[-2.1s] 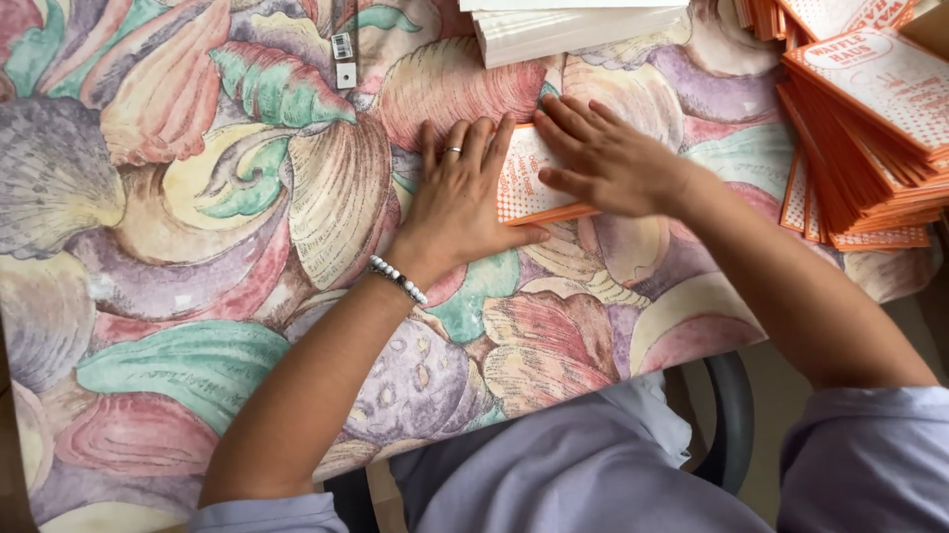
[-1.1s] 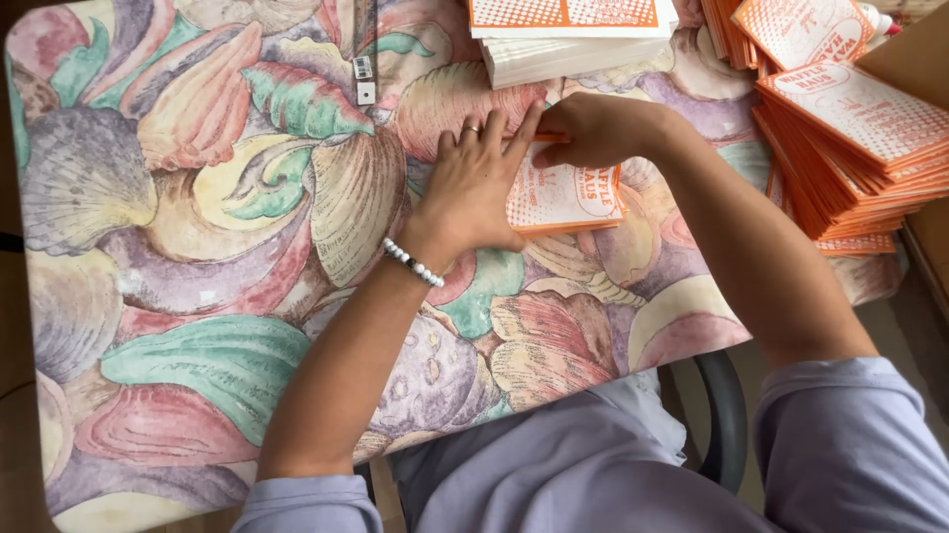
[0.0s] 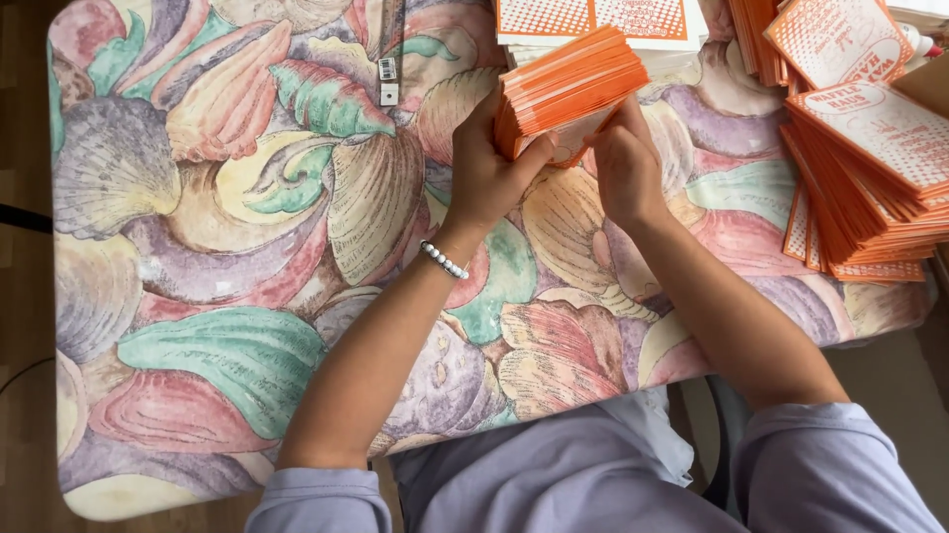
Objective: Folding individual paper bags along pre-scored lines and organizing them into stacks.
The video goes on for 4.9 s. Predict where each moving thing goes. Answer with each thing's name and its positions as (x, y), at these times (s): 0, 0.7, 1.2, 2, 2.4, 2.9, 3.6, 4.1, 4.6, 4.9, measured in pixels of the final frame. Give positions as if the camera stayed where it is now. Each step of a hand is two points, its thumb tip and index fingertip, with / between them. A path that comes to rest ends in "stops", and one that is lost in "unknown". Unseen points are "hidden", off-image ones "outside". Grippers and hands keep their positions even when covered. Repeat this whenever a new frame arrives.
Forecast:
neat stack of orange paper bags: (569, 95) (531, 109) (573, 98) (532, 164) (539, 168) (511, 159) (508, 160) (523, 160) stops
left hand: (552, 131)/(543, 98) (561, 142)/(506, 76) (561, 126)/(540, 109) (437, 162)/(377, 115) (497, 157)/(483, 105) (491, 166)/(481, 111) (483, 239)/(485, 116) (482, 229)/(502, 86) (475, 232)/(502, 90) (480, 233)/(494, 92)
right hand: (598, 145)/(588, 104) (541, 150)/(517, 62) (619, 147)/(627, 142) (499, 137)/(476, 129) (481, 137)/(478, 139) (483, 194)/(487, 108) (523, 226)/(503, 124) (562, 216)/(507, 96) (564, 217)/(511, 95) (563, 214)/(503, 99)

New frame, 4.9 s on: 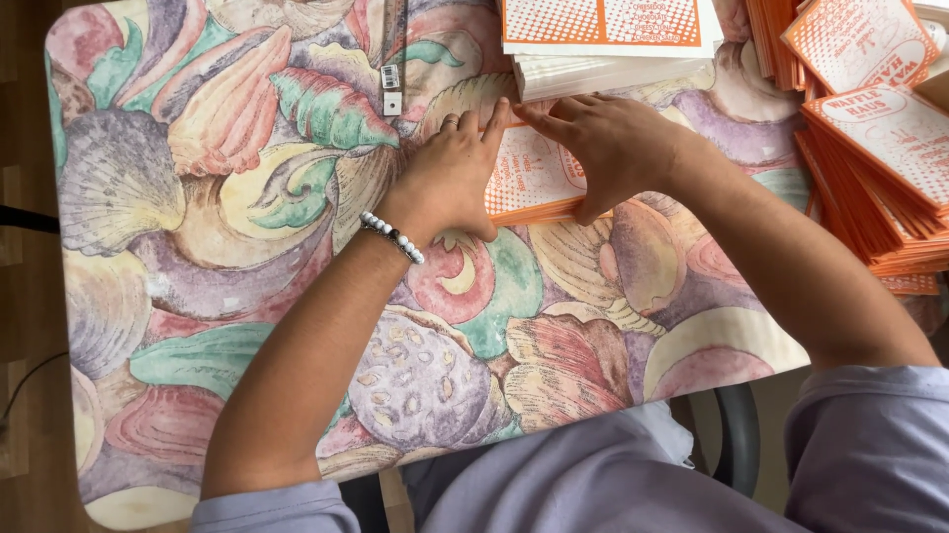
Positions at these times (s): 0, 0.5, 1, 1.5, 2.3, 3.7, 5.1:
neat stack of orange paper bags: (534, 170) (532, 172) (532, 169) (535, 170) (520, 166) (436, 153) (434, 157)
left hand: (491, 244)/(505, 100) (486, 246)/(506, 102) (477, 240)/(515, 97) (482, 240)/(519, 95) (476, 240)/(492, 98) (384, 229)/(413, 78) (537, 295)/(532, 262)
right hand: (575, 226)/(515, 107) (574, 230)/(517, 107) (574, 220)/(519, 104) (578, 222)/(520, 104) (562, 221)/(499, 102) (491, 212)/(423, 77) outside

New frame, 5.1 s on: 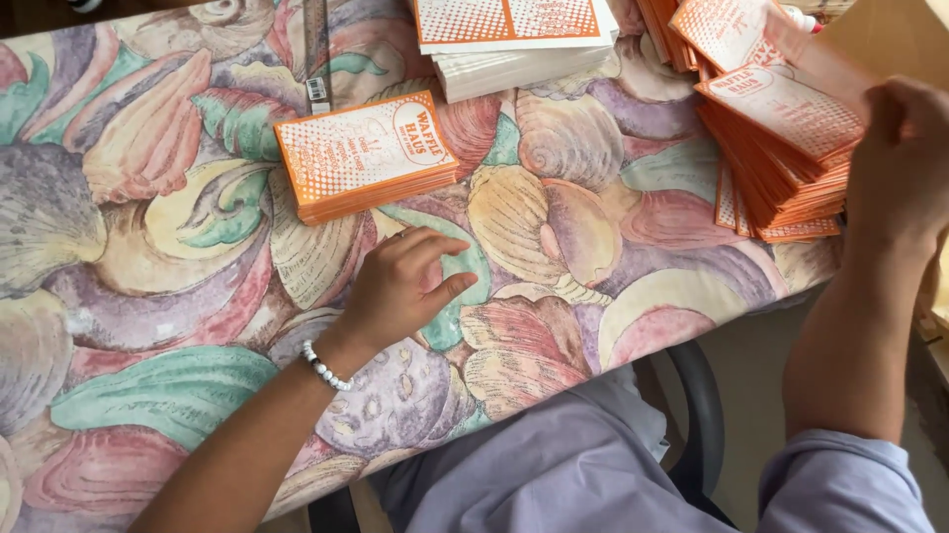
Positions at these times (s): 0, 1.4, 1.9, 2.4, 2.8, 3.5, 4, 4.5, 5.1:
orange and white paper bag: (816, 62) (463, 248) (480, 214) (480, 284) (415, 310) (415, 310) hidden hidden hidden
orange and white paper bag: hidden hidden hidden hidden (530, 227) (554, 232) (482, 284) (481, 328) hidden
orange and white paper bag: hidden hidden hidden (633, 149) (511, 227) (533, 229) (716, 195) (460, 272) (462, 294)
left hand: (475, 278)/(466, 248) (407, 236)/(404, 242) (387, 222)/(391, 215) (391, 271)/(413, 269) (425, 257)/(403, 210) (448, 261)/(440, 218) (418, 245)/(424, 241) (381, 238)/(404, 237) (493, 337)/(486, 249)
right hand: (884, 92)/(868, 107) (511, 219)/(534, 144) (527, 191)/(538, 162) (680, 130)/(698, 142) (601, 199)/(581, 188) (623, 198)/(593, 174) (689, 161)/(689, 127) (562, 244)/(494, 250) (788, 166)/(793, 125)

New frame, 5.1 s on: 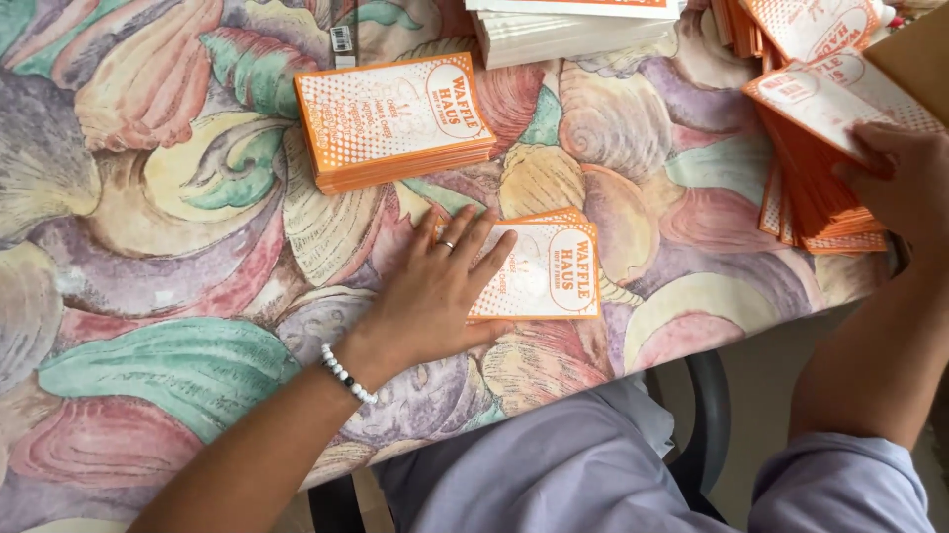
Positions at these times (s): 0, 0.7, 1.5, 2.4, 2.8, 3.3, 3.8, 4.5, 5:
orange and white paper bag: (838, 104) (533, 226) (511, 235) (444, 212) (504, 281) (504, 281) (504, 281) hidden hidden
orange and white paper bag: hidden hidden hidden hidden hidden (513, 206) (476, 326) hidden hidden
orange and white paper bag: hidden hidden hidden (621, 181) (712, 128) (712, 146) (562, 261) (536, 272) (565, 310)
orange and white paper bag: hidden hidden hidden hidden hidden hidden hidden (854, 105) (885, 94)
left hand: (512, 328)/(513, 233) (485, 236)/(485, 237) (454, 244)/(439, 239) (391, 191)/(390, 196) (413, 251)/(446, 225) (422, 228)/(421, 209) (387, 244)/(402, 253) (503, 345)/(513, 225) (604, 306)/(582, 176)
right hand: (837, 167)/(851, 123) (573, 299)/(613, 133) (564, 202)/(583, 189) (683, 142)/(691, 117) (745, 100)/(754, 66) (719, 171)/(676, 106) (664, 213)/(584, 208) (833, 182)/(877, 170) outside

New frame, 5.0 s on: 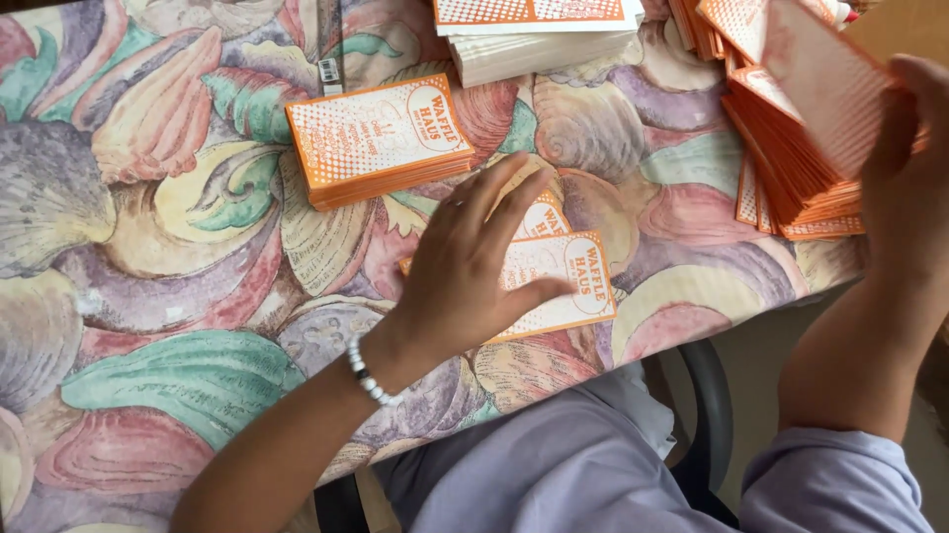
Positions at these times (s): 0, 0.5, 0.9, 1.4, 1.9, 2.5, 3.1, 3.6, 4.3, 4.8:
large uneven stack of orange paper bags: (793, 160) (793, 160) (793, 160) (793, 160) (793, 160) (793, 160) (793, 160) (793, 160) (793, 160) (836, 131)
orange and white paper bag: hidden hidden hidden (454, 81) (537, 133) (523, 269) (539, 312) (539, 312) (539, 312) hidden
orange and white paper bag: (830, 81) (497, 152) (461, 167) (443, 155) (427, 145) (379, 68) (484, 128) (518, 248) (484, 308) (484, 308)
orange and white paper bag: hidden hidden hidden hidden hidden (396, 57) (525, 121) (537, 184) (551, 264) (546, 266)
left hand: (578, 295)/(545, 174) (497, 152)/(477, 127) (404, 129)/(441, 97) (415, 88)/(410, 77) (432, 102)/(439, 100) (249, 26)/(261, 40) (400, 80)/(408, 77) (437, 196)/(457, 196) (493, 202)/(517, 214) (822, 69)/(726, 123)
right hand: (898, 90)/(893, 60) (559, 211)/(598, 99) (546, 158)/(553, 137) (563, 70)/outside (612, 103)/(623, 77) (611, 253)/(564, 225) (603, 62)/(640, 13) unknown

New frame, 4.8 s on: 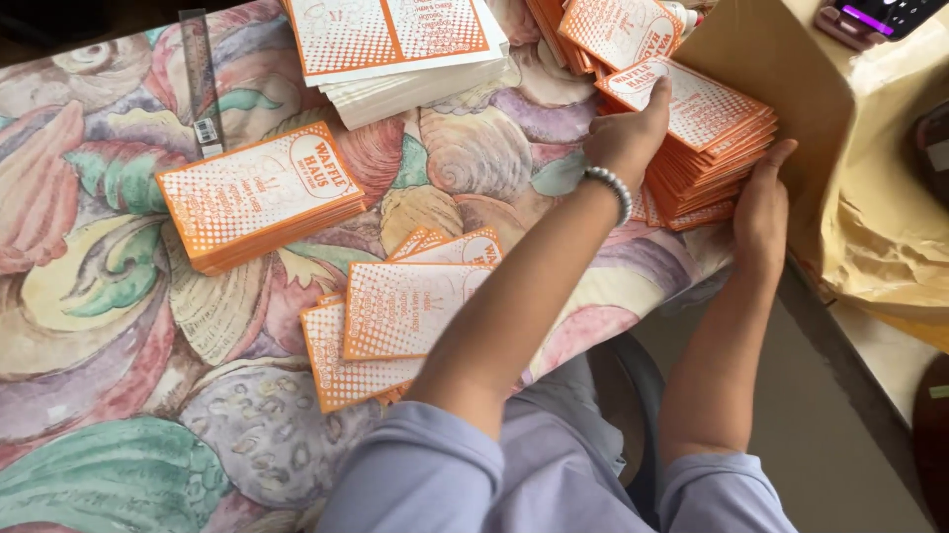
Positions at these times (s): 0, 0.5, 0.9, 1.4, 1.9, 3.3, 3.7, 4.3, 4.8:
large uneven stack of orange paper bags: (691, 136) (696, 139) (695, 142) (649, 149) (653, 137) (689, 142) (682, 140) (680, 134) (666, 127)
left hand: (671, 81)/(610, 134) (714, 139)/(628, 147) (695, 173)/(672, 158) (607, 163)/(597, 82) (614, 163)/(607, 124) (447, 398)/(450, 316) (441, 378)/(444, 304) (464, 417)/(452, 322) (457, 415)/(444, 323)
right hand: (792, 136)/(753, 165) (790, 129)/(751, 126) (797, 152)/(721, 145) (714, 175)/(708, 97) (682, 133)/outside (671, 208)/(716, 175) (699, 183)/(706, 171) (654, 194)/(736, 153) (672, 219)/(702, 166)

